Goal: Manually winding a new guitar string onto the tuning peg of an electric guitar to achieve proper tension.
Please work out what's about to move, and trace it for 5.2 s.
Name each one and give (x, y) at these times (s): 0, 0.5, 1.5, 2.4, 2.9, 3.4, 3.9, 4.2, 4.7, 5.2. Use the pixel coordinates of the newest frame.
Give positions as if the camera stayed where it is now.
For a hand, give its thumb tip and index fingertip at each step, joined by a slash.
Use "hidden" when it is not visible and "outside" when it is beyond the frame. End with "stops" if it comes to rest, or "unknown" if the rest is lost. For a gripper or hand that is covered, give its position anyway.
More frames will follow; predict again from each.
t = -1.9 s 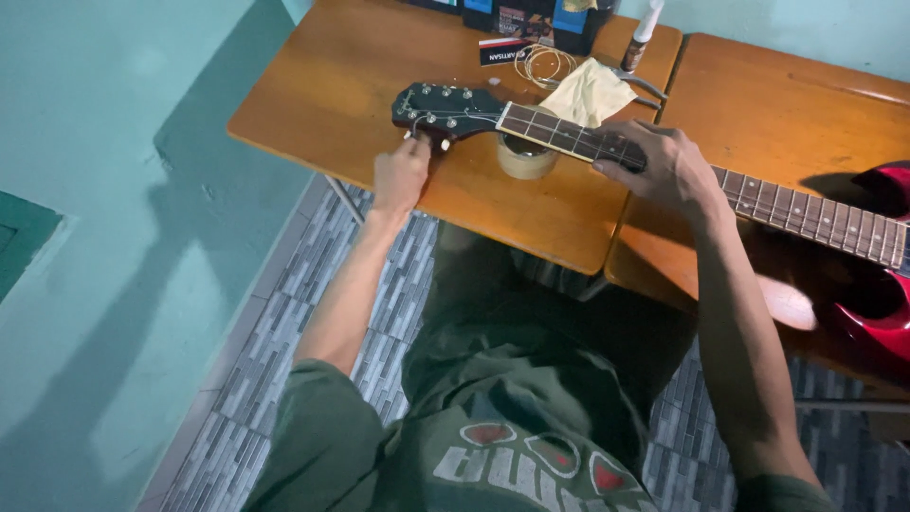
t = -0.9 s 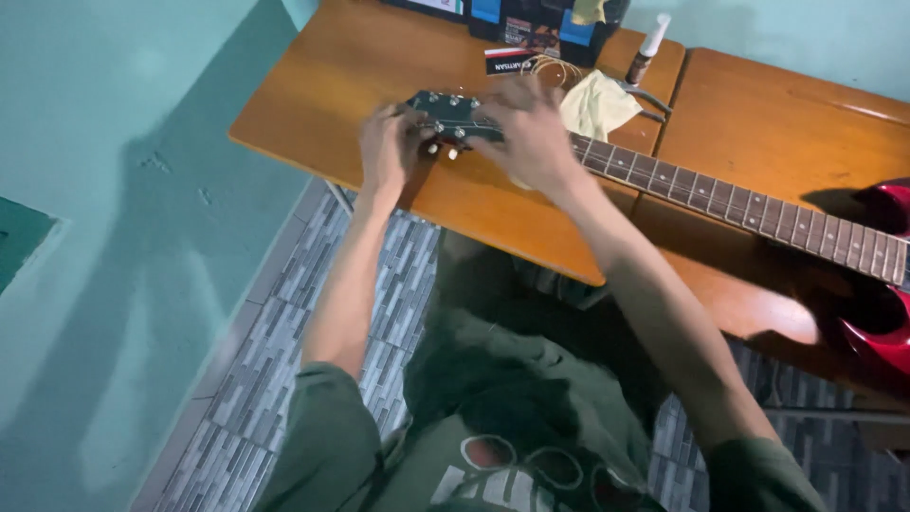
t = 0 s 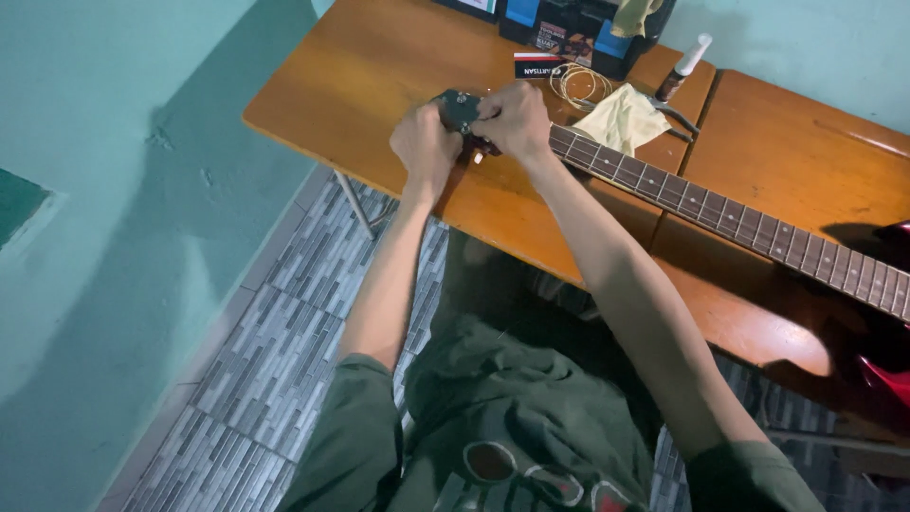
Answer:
red electric guitar: (739, 222) (737, 219) (745, 221) (754, 232) (757, 223) (774, 220) (757, 226) stops
roll of tan tape: (564, 181) (564, 181) (564, 181) (564, 181) (563, 170) (486, 152) stops
thin metal guitar string: (472, 122) (469, 118) (495, 122) (509, 126) (509, 119) (509, 119) (500, 118) stops
left hand: (441, 138)/(445, 131) (439, 133)/(441, 126) (439, 127)/(453, 123) (443, 140)/(436, 134) (557, 195)/(568, 177) (503, 178)/(517, 160) (424, 127)/(436, 147) (431, 135)/(434, 140) (431, 135)/(432, 149) (428, 127)/(428, 143)
right hand: (482, 124)/(491, 131) (464, 120)/(492, 116) (513, 87)/(510, 86) (663, 195)/(668, 175) (638, 204)/(640, 154) (645, 199)/(653, 153) (663, 188)/(650, 159) (674, 178)/(653, 163) (670, 184)/(651, 160) (626, 172)/(623, 143)

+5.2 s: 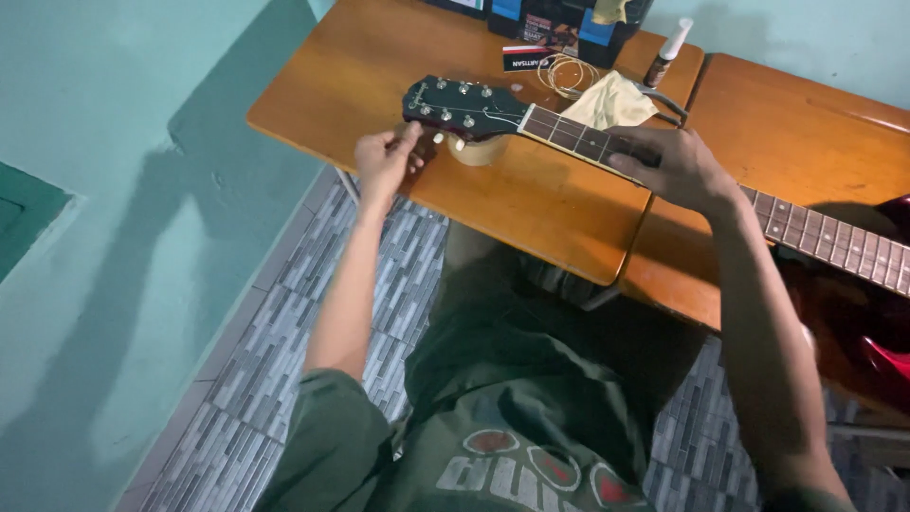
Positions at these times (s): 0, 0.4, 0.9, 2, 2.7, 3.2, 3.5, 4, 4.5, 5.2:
thin metal guitar string: (486, 112) (486, 116) (484, 116) (482, 115) (483, 117) (481, 119) (463, 116) (463, 108) stops
left hand: (415, 127)/(417, 142) (421, 141)/(422, 138) (419, 144)/(421, 140) (420, 143)/(417, 133) (417, 145)/(419, 146) (417, 135)/(415, 140) (419, 132)/(420, 148) (421, 135)/(421, 139) (404, 139)/(414, 128) (421, 131)/(412, 151)
right hand: (607, 161)/(604, 132) (606, 158)/(607, 134) (605, 160)/(605, 136) (610, 159)/(608, 136) (608, 160)/(609, 135) (596, 152)/(601, 118) (488, 122)/(477, 104) (481, 106)/(475, 106) stops

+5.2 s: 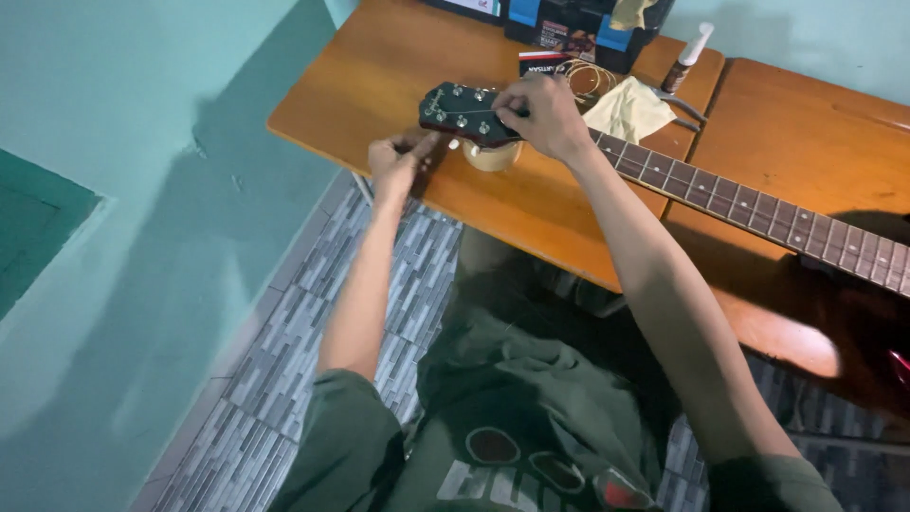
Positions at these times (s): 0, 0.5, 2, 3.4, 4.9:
left hand: (438, 133)/(429, 153) (436, 134)/(432, 142) (440, 134)/(429, 132) (436, 138)/(441, 143) (438, 132)/(435, 152)

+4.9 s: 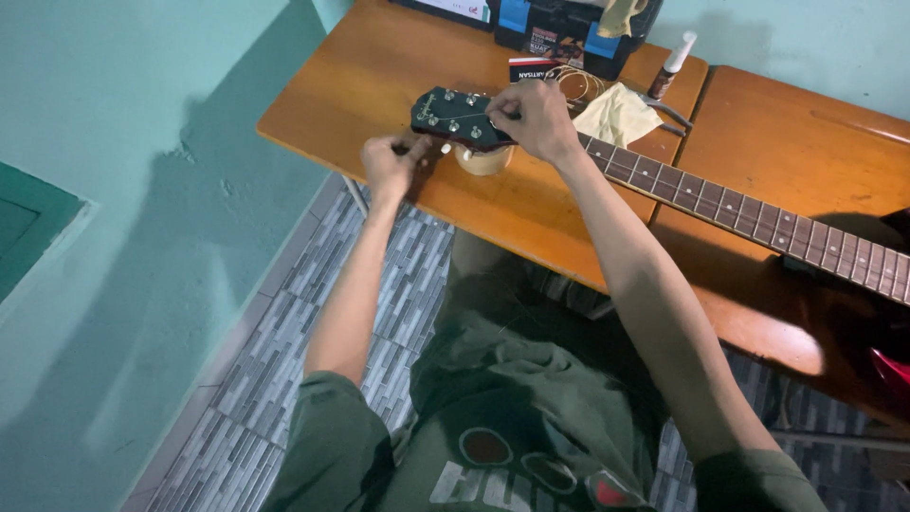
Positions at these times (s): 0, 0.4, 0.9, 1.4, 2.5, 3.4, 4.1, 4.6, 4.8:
red electric guitar: (739, 212) (738, 213) (742, 215) (744, 214) (746, 215) (755, 184) (789, 179) (716, 193) (694, 199)
thin metal guitar string: (475, 115) (474, 109) (474, 95) (472, 103) (500, 203) hidden hidden hidden hidden
left hand: (429, 137)/(426, 156) (438, 142)/(438, 138) (443, 107)/(440, 114) (432, 130)/(448, 130) (423, 208)/(421, 189) (519, 148)/(437, 87) (533, 138)/(463, 64) (574, 180)/(586, 128) (558, 170)/(574, 111)
right hand: (491, 111)/(487, 112) (495, 108)/(491, 107) (506, 95)/(500, 97) (509, 89)/(495, 96) (579, 152)/(584, 117) (566, 170)/(563, 123) (618, 157)/(604, 115) (590, 118)/(554, 120) (563, 106)/(539, 120)

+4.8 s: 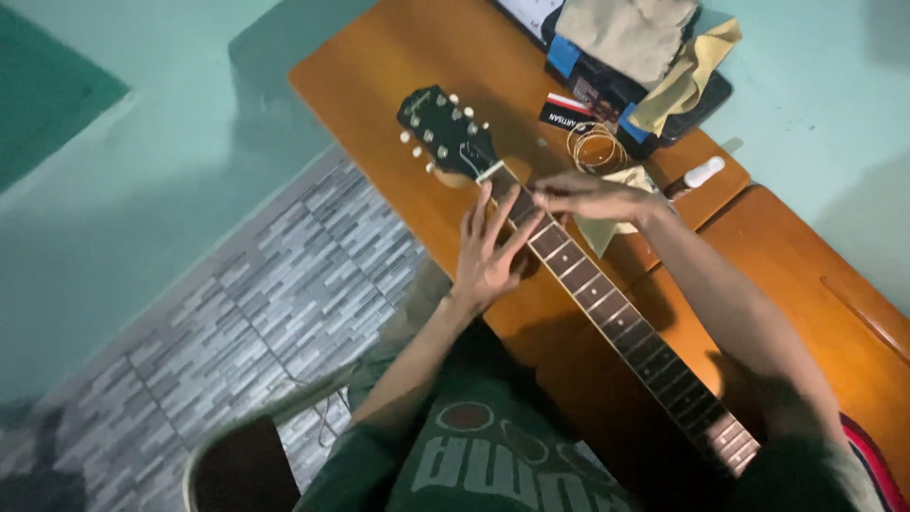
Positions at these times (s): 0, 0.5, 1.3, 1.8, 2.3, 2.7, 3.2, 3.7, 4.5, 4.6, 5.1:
red electric guitar: (621, 324) (634, 311) (628, 290) (619, 297) (623, 299) (623, 293) (630, 287) (627, 285) (608, 266) stops
left hand: (524, 250)/(542, 213) (539, 244)/(552, 208) (539, 242)/(552, 199) (439, 140)/(455, 111) (455, 125)/(470, 119) (468, 157)/(492, 161) (477, 149)/(504, 135) (560, 234)/(578, 210) (544, 228)/(557, 201) stops
right hand: (541, 202)/(527, 199) (480, 132)/(473, 131) (496, 99)/(507, 122) (515, 231)/(532, 168) (533, 232)/(560, 152) (531, 229)/(559, 151) (529, 194)/(549, 157) (491, 92)/(489, 107) (468, 112)/(465, 110) stops

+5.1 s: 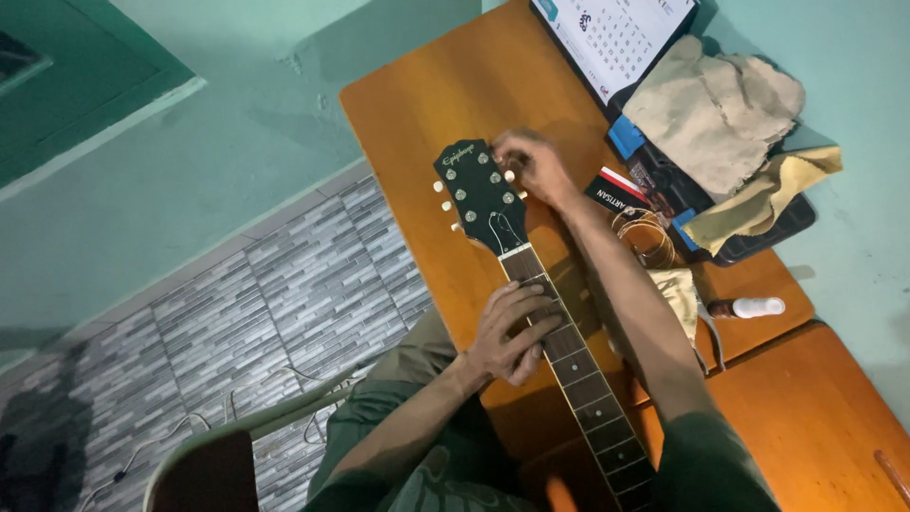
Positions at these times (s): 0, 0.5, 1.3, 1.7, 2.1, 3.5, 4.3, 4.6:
left hand: (536, 348)/(562, 323) (537, 347)/(561, 322) (538, 349)/(561, 321) (536, 347)/(560, 320) (538, 351)/(561, 321) (572, 330)/(555, 319) (577, 301)/(544, 322) (576, 302)/(544, 323)
right hand: (498, 158)/(492, 158) (500, 161)/(492, 155) (495, 165)/(489, 154) (498, 156)/(498, 169) (492, 154)/(496, 162) (497, 152)/(506, 170) (489, 165)/(488, 149) (494, 150)/(505, 172)

